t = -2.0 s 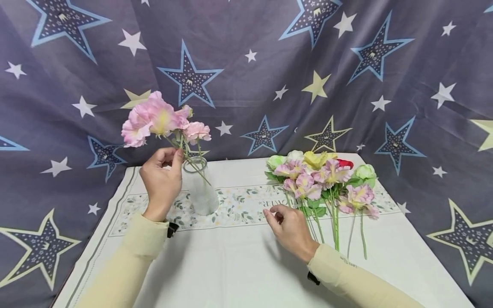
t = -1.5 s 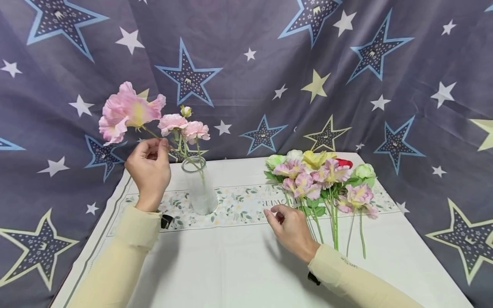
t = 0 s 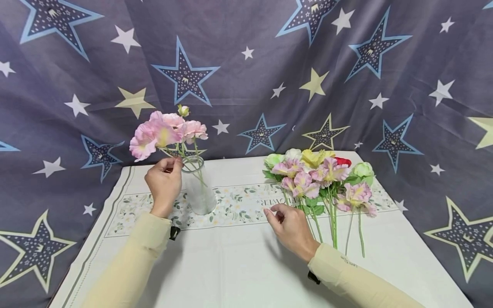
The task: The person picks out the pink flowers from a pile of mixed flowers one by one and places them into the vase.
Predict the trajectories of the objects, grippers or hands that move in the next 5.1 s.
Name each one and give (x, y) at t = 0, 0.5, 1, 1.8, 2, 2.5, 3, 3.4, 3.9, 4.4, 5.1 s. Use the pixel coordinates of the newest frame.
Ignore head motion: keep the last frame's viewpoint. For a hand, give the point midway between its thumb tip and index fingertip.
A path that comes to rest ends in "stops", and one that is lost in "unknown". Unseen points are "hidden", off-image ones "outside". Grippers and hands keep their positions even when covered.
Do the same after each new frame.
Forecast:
pink and yellow artificial flower: (156, 134) (162, 140) (162, 151) (179, 159) stops
left hand: (176, 159) (177, 163) (179, 164) (187, 181) (188, 183) (193, 192) (209, 199) (216, 203) stops
right hand: (261, 211) (260, 211) (260, 210) (260, 211) (261, 211) (263, 210) (269, 208) (277, 204) (289, 201) (301, 199) (318, 202)

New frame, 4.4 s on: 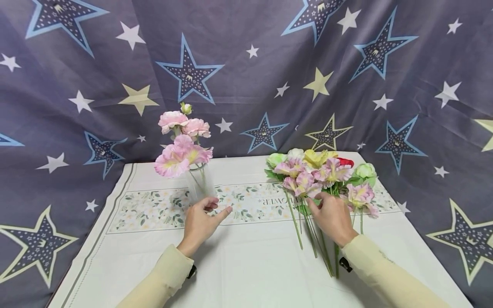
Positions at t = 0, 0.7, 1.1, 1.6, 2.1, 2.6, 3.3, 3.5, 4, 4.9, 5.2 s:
pink and yellow artificial flower: (334, 172) (334, 172) (334, 172) (334, 172) (335, 170) (333, 161) (319, 152) (314, 148) (302, 143) (276, 143) (267, 145)
left hand: (220, 204) (219, 205) (219, 205) (219, 206) (219, 207) (219, 208) (220, 209) (220, 209) (222, 209) (227, 209) (229, 209)
right hand: (304, 199) (320, 202) (325, 211) (328, 217) (329, 216) (325, 206) (313, 200) (309, 199) (298, 195) (278, 196) (272, 198)

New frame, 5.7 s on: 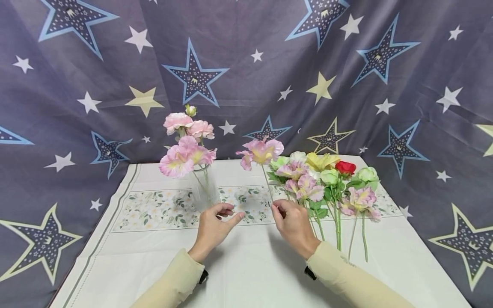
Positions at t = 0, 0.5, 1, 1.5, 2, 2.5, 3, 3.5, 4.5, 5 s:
pink and yellow artificial flower: (261, 153) (253, 157) (244, 160) (239, 165) (235, 168) (231, 165) (219, 152) (192, 139) (152, 121) (138, 118)
left hand: (234, 211) (240, 209) (244, 207) (247, 204) (245, 203) (241, 200) (228, 189) (209, 173) (179, 152) (172, 147)
right hand: (266, 205) (259, 209) (253, 212) (250, 217) (247, 220) (248, 218) (258, 212) (263, 209) stops

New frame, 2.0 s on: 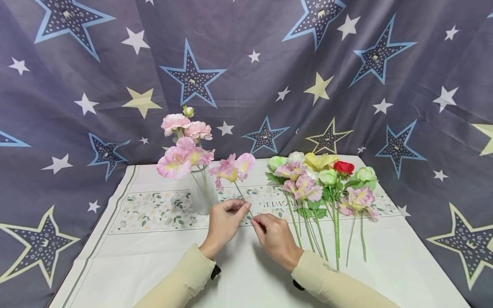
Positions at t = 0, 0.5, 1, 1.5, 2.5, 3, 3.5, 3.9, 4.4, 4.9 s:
pink and yellow artificial flower: (233, 169) (229, 165) (217, 153) (189, 140) (149, 122) (135, 119) (140, 123) (155, 130) (167, 139) (167, 145)
left hand: (243, 204) (239, 201) (226, 190) (207, 174) (177, 153) (170, 148) (170, 151) (180, 158) (185, 165) (187, 168)
right hand: (246, 221) (246, 219) (256, 212) (262, 210) stops

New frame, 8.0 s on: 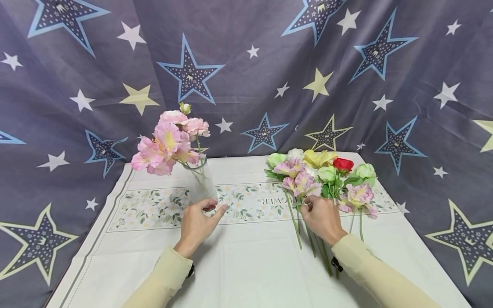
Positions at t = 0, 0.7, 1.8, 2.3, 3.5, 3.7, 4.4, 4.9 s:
pink and yellow artificial flower: (291, 168) (291, 168) (290, 168) (286, 163) (277, 150) (273, 151) (261, 159) (253, 165)
left hand: (217, 204) (215, 206) (216, 207) (217, 207) (220, 208) (221, 208) (226, 209) (233, 211)
right hand: (297, 203) (292, 208) (293, 212) (292, 207) (283, 202) (281, 203) (274, 212) (268, 218)

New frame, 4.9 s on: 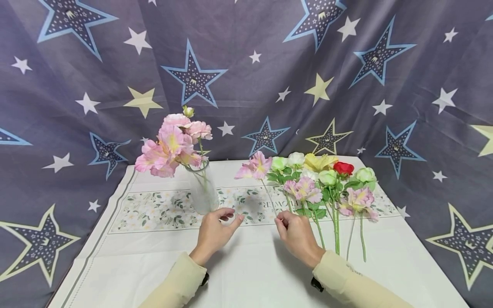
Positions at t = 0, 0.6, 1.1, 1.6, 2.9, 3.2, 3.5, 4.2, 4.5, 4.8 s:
pink and yellow artificial flower: (255, 168) (246, 173) (240, 177) (238, 181) (228, 176) (219, 172) (210, 166) (181, 146) (161, 144) (144, 139)
left hand: (234, 213) (243, 212) (248, 207) (249, 205) (240, 196) (234, 192) (224, 184) (193, 169) (180, 163) (169, 156)
right hand: (269, 221) (263, 226) (259, 229) (258, 232) (260, 225) (262, 224) (264, 222) stops

